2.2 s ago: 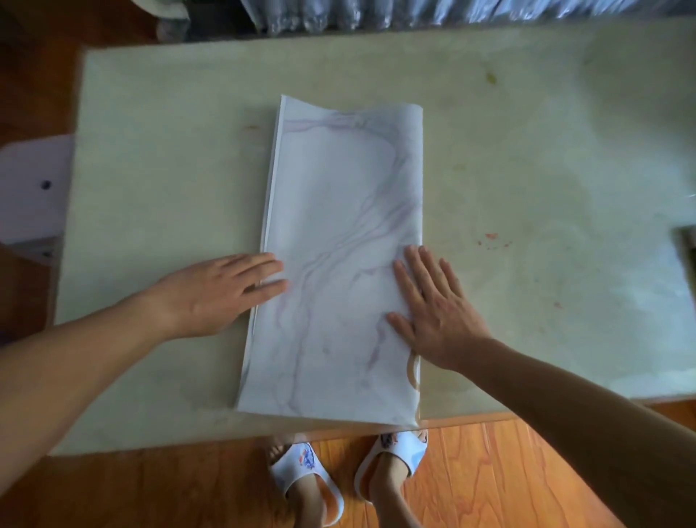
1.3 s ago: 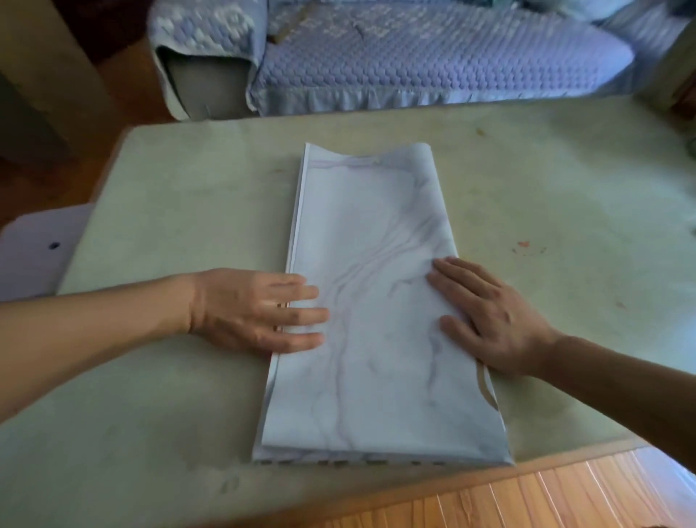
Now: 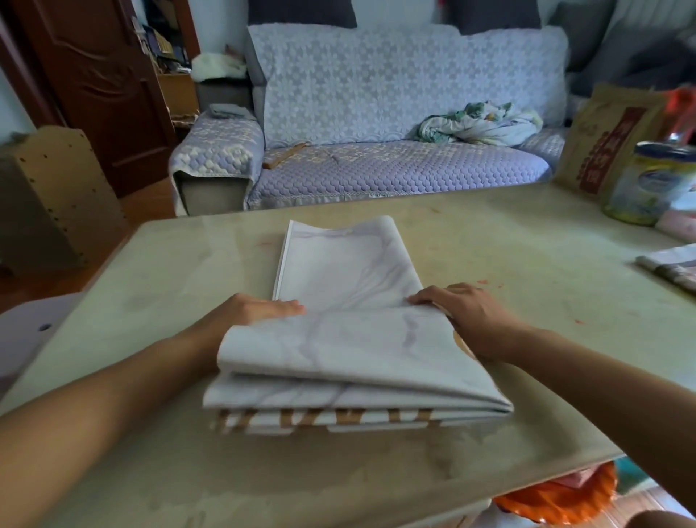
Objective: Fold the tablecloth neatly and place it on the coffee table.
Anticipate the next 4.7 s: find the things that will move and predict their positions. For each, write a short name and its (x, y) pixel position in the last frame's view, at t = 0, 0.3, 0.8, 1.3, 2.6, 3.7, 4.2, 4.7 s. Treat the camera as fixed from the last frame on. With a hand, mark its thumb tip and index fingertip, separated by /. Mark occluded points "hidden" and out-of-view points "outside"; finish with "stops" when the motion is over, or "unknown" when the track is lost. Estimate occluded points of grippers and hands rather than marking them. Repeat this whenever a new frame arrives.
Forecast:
white marble-pattern tablecloth with gold lettering: (350, 321) (356, 334) (343, 230) (347, 257) (344, 247) (336, 243) (336, 236) (340, 225)
left hand: (298, 337)/(304, 308) (283, 339)/(305, 314) (293, 255)/(282, 275) (290, 266)/(272, 275) (280, 236)/(287, 240) (286, 229)/(292, 228) (288, 227)/(291, 233) (282, 216)/(288, 234)
right hand: (442, 314)/(412, 298) (443, 322)/(412, 301) (406, 259)/(413, 274) (399, 240)/(406, 249) (396, 247)/(405, 244) (306, 222)/(300, 220) (282, 192)/(290, 212) (300, 203)/(325, 207)

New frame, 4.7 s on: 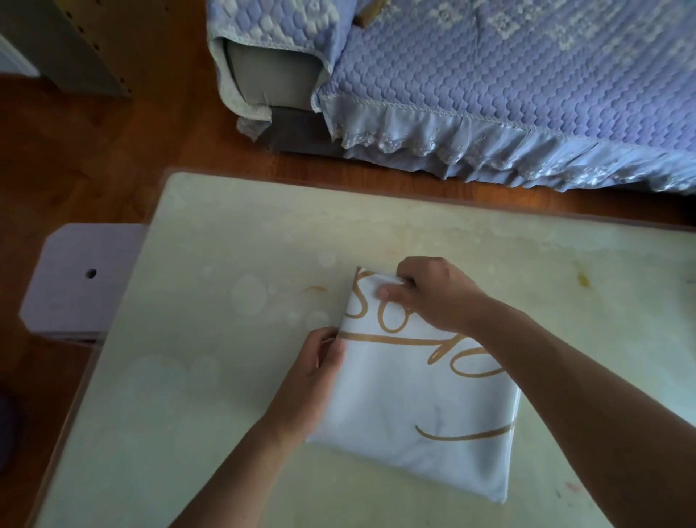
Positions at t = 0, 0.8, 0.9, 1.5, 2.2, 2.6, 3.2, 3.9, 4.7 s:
left hand: (342, 341)/(345, 336) (357, 371)/(365, 330) (374, 354)/(371, 310) (361, 280)/(351, 285) (354, 278)/(359, 280) (363, 281)/(364, 266) (406, 340)/(386, 294) (433, 369)/(438, 321) (412, 387)/(409, 338)
right hand: (377, 287)/(413, 297) (370, 282)/(382, 277) (373, 283)/(383, 280) (403, 293)/(410, 288) (404, 288)/(408, 293) (407, 285)/(414, 294) (434, 340)/(453, 303) (459, 339)/(482, 303) (426, 387)/(462, 350)

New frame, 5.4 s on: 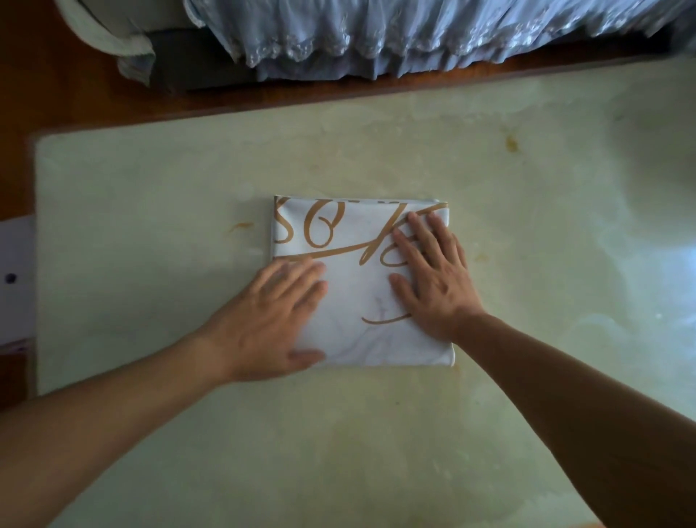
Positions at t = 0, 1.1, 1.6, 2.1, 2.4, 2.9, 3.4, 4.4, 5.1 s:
white marble-pattern tablecloth with gold lettering: (361, 283) (361, 253) (365, 240) (363, 225) (364, 221) (361, 235) (377, 235) (354, 240) (350, 233)
left hand: (319, 347)/(322, 281) (295, 208)/(313, 258) (278, 228)/(270, 246) (277, 192)/(269, 219) (282, 177)/(271, 173) (286, 222)/(266, 201) (361, 219)/(358, 183) (309, 185)/(295, 158) (357, 234)/(363, 253)
right hand: (395, 274)/(400, 229) (437, 279)/(445, 271) (449, 249)/(442, 262) (456, 206)/(457, 219) (461, 211)/(447, 224) (452, 211)/(444, 221) (440, 212)/(449, 184) (359, 190)/(373, 190) (348, 190)/(372, 191)

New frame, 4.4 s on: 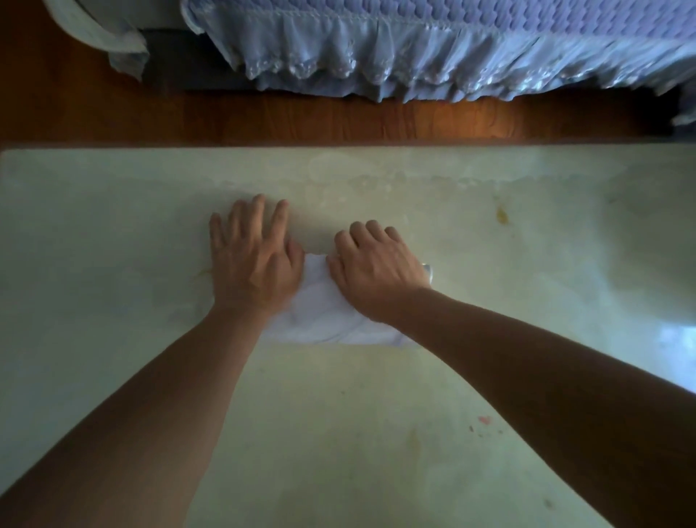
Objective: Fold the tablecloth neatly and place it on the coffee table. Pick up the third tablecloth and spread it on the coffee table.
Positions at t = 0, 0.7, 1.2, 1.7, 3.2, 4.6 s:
white marble-pattern tablecloth with gold lettering: (326, 303) (322, 295) (359, 386) outside outside outside
left hand: (285, 240)/(274, 208) (328, 305)/(334, 317) (359, 416)/(350, 359) outside outside outside
right hand: (337, 255)/(352, 254) (324, 256)/(351, 252) (399, 371)/(410, 331) outside outside outside

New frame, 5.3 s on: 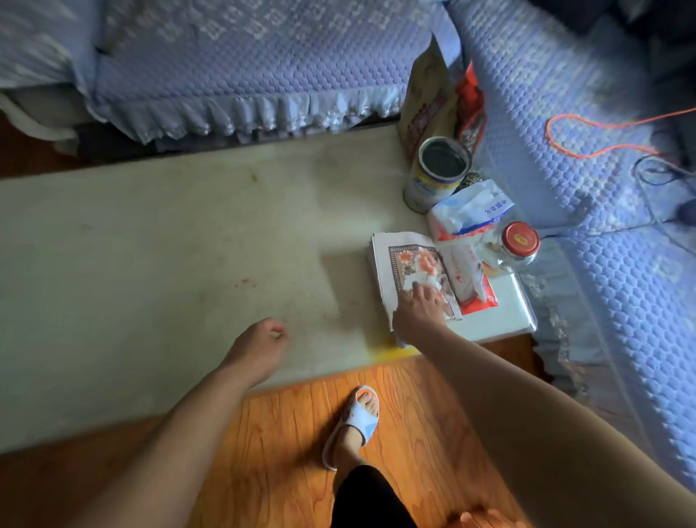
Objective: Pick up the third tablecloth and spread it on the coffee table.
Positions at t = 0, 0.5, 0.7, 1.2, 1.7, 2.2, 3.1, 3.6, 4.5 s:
folded floral tablecloth: (413, 277) (250, 522) hidden hidden hidden hidden hidden hidden hidden
left hand: (285, 335)/(288, 333) outside unknown
right hand: (402, 322)/(404, 298) outside unknown

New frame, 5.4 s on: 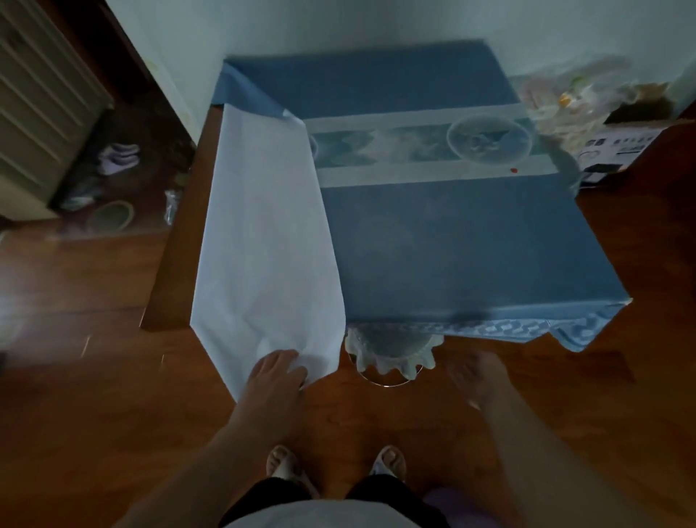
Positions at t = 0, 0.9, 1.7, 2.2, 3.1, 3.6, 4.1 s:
blue tablecloth with white underside: (391, 207) (389, 222) (372, 212) (376, 210) (300, 234) (307, 238) (273, 281)
left hand: (304, 383)/(305, 378) (303, 390)/(309, 374) (333, 340)/(306, 291) (290, 395)/(298, 357) (259, 404)/(260, 397) unknown
right hand: (465, 357)/(461, 355) (479, 372)/(470, 372) (467, 334)/(461, 326) (565, 317)/(569, 321) (250, 419)/(260, 370) (277, 421)/(282, 417) outside

